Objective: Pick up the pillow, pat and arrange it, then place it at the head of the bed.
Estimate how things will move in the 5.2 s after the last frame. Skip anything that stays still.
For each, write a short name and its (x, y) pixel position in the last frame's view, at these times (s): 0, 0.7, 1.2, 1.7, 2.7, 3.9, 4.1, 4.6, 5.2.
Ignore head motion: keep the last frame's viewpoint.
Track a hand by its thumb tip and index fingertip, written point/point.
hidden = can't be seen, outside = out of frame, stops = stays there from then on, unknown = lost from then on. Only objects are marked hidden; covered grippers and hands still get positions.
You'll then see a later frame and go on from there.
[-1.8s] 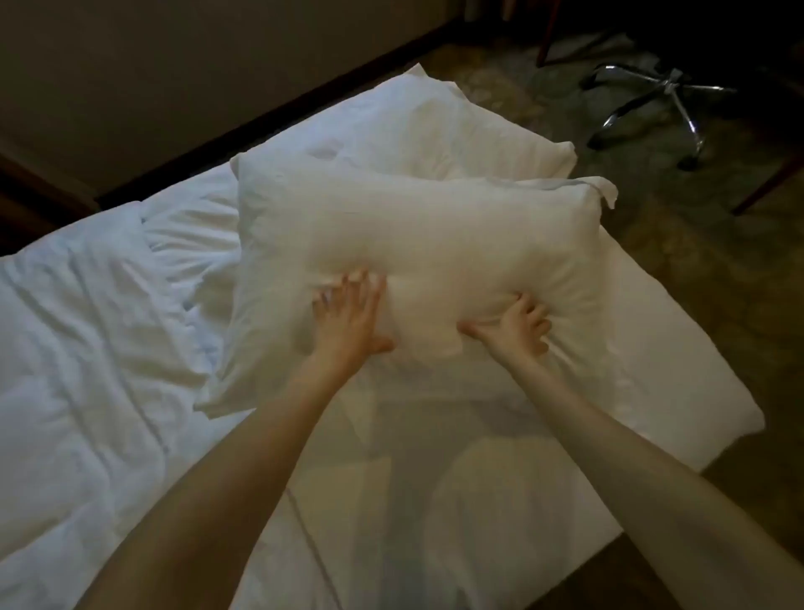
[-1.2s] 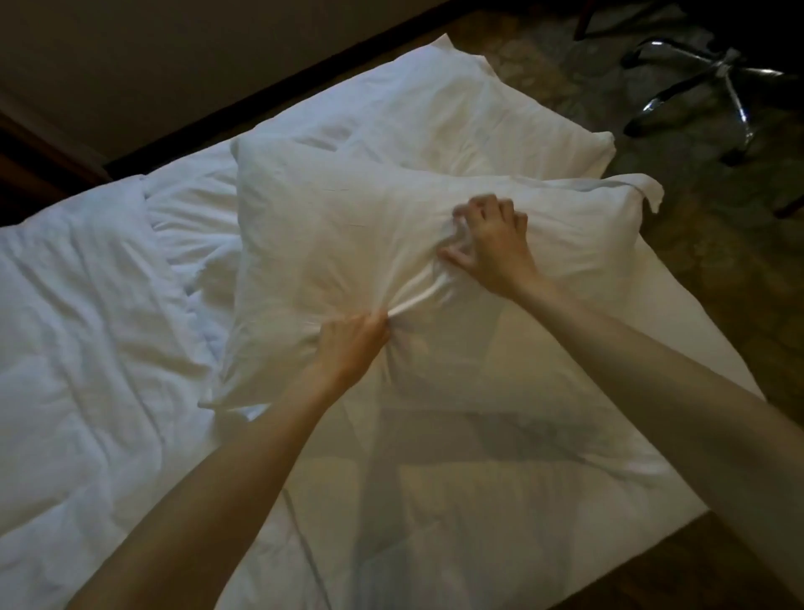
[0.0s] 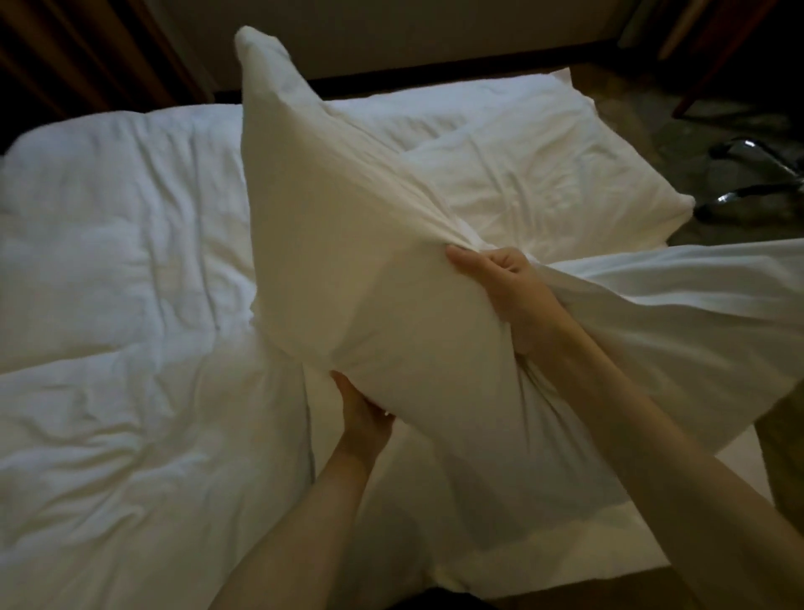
plump white pillow: (459, 346) outside outside outside outside outside outside outside outside
left hand: (333, 364)/(375, 351) outside outside outside outside outside outside outside outside
right hand: (446, 250)/(463, 292) (23, 415)/(14, 413) outside outside outside outside outside outside outside

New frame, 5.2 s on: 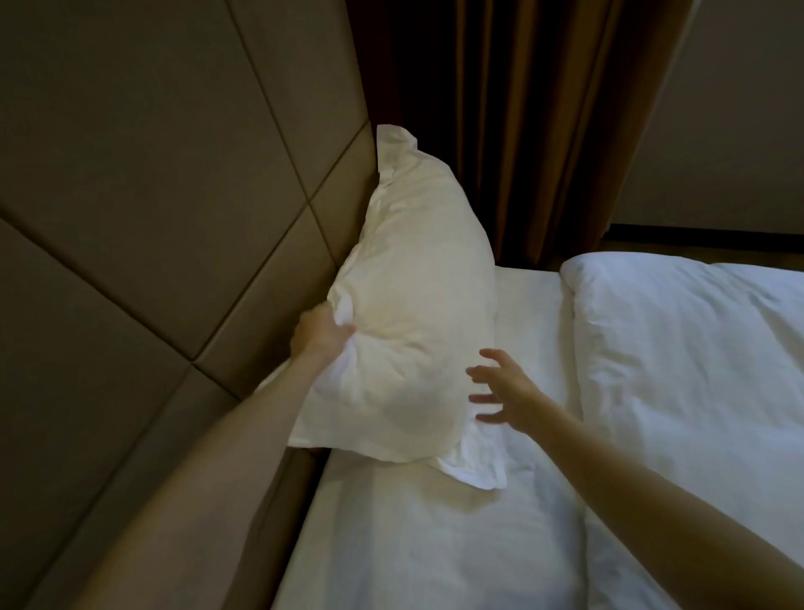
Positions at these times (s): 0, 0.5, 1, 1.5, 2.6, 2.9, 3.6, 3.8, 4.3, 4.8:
plump white pillow: (408, 321) (403, 317) (395, 297) (404, 310) (389, 302) (382, 303) (389, 301) stops
left hand: (354, 326)/(330, 316) (338, 327)/(321, 340) (294, 248)/(294, 260) (310, 415)/(288, 402) (321, 480)/(309, 474) (321, 441)/(324, 435) (318, 490)/(332, 491) (347, 529)/(361, 524) outside unknown
right hand: (467, 372)/(474, 357) (417, 392)/(438, 380) (459, 375)/(461, 357) (449, 415)/(449, 400) (430, 516)/(440, 526) (470, 534)/(477, 552) (507, 574)/(501, 565) (534, 596)/(521, 588) outside unknown

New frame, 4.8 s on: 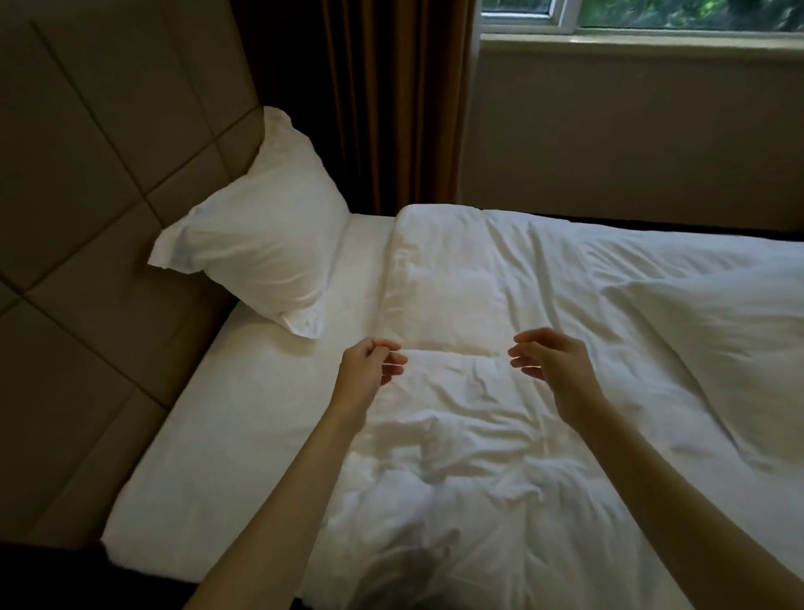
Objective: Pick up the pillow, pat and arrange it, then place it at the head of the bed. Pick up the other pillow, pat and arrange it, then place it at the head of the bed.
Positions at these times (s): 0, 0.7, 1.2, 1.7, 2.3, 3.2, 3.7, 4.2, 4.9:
wrinkled white pillow: (735, 352) (735, 352) (735, 352) (735, 352) (735, 352) outside outside outside (768, 482)
left hand: (383, 351)/(400, 351) (519, 430)/(541, 437) (772, 504)/outside outside outside/(770, 360) (744, 358)/(700, 364) (774, 406)/(733, 411) (767, 417)/(716, 394) (711, 455)/(662, 420)
right hand: (524, 351)/(516, 344) (693, 493)/(685, 482) outside outside outside outside outside outside outside

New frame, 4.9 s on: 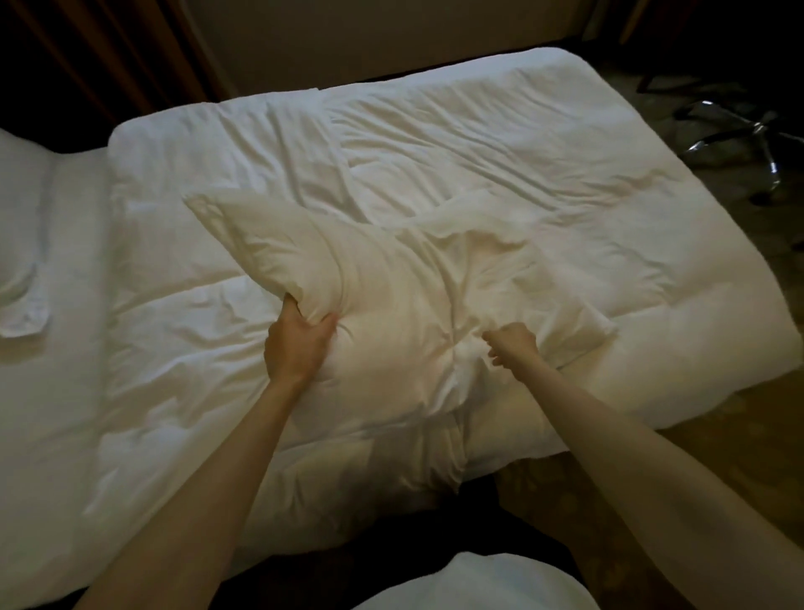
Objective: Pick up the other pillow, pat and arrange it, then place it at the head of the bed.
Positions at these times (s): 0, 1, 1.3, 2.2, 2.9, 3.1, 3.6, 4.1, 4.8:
wrinkled white pillow: (415, 308) (437, 288) (427, 297) (91, 318) outside outside outside (1, 387) (51, 373)
left hand: (336, 311)/(305, 293) (422, 268)/(391, 265) (389, 289)/(358, 285) outside outside outside outside outside (4, 334)/outside
right hand: (485, 336)/(489, 349) (505, 280)/(535, 273) (510, 262)/(514, 255) (172, 214)/(194, 202) (25, 229)/(33, 211) outside/(8, 223) (60, 300)/(80, 274) (52, 373)/(63, 367) (74, 391)/(77, 398)

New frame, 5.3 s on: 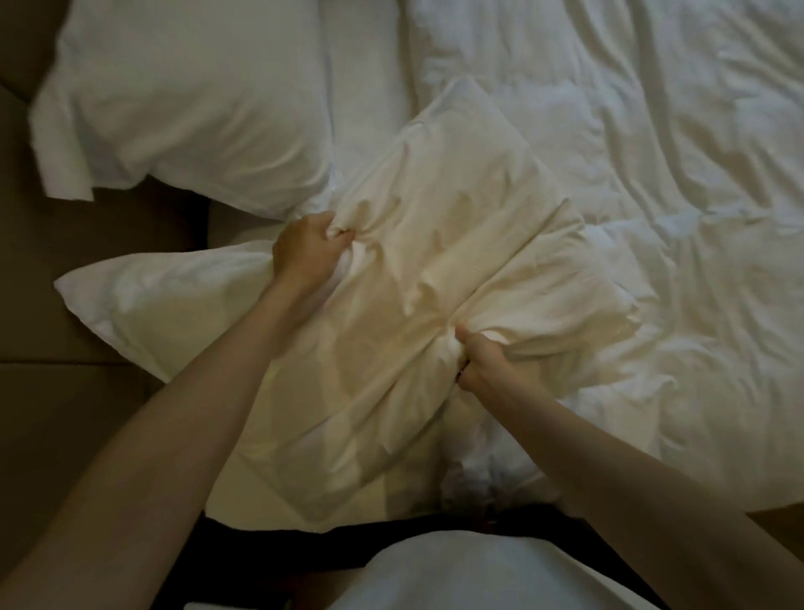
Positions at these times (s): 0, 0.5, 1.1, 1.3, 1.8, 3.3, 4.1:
wrinkled white pillow: (383, 308) (301, 322) (168, 412) (186, 402) (152, 412) (127, 390) (143, 284)
left hand: (350, 227)/(333, 242) (236, 217)/(207, 271) (18, 387)/(10, 412) (47, 396)/(10, 402) (20, 376)/outside (148, 235)/(153, 216) (117, 111)/(100, 90)
right hand: (450, 327)/(451, 338) (413, 291)/(414, 296) (309, 312)/(304, 324) (305, 304)/(301, 308) (297, 305)/(291, 308) (364, 224)/(344, 225) (248, 168)/(254, 166)

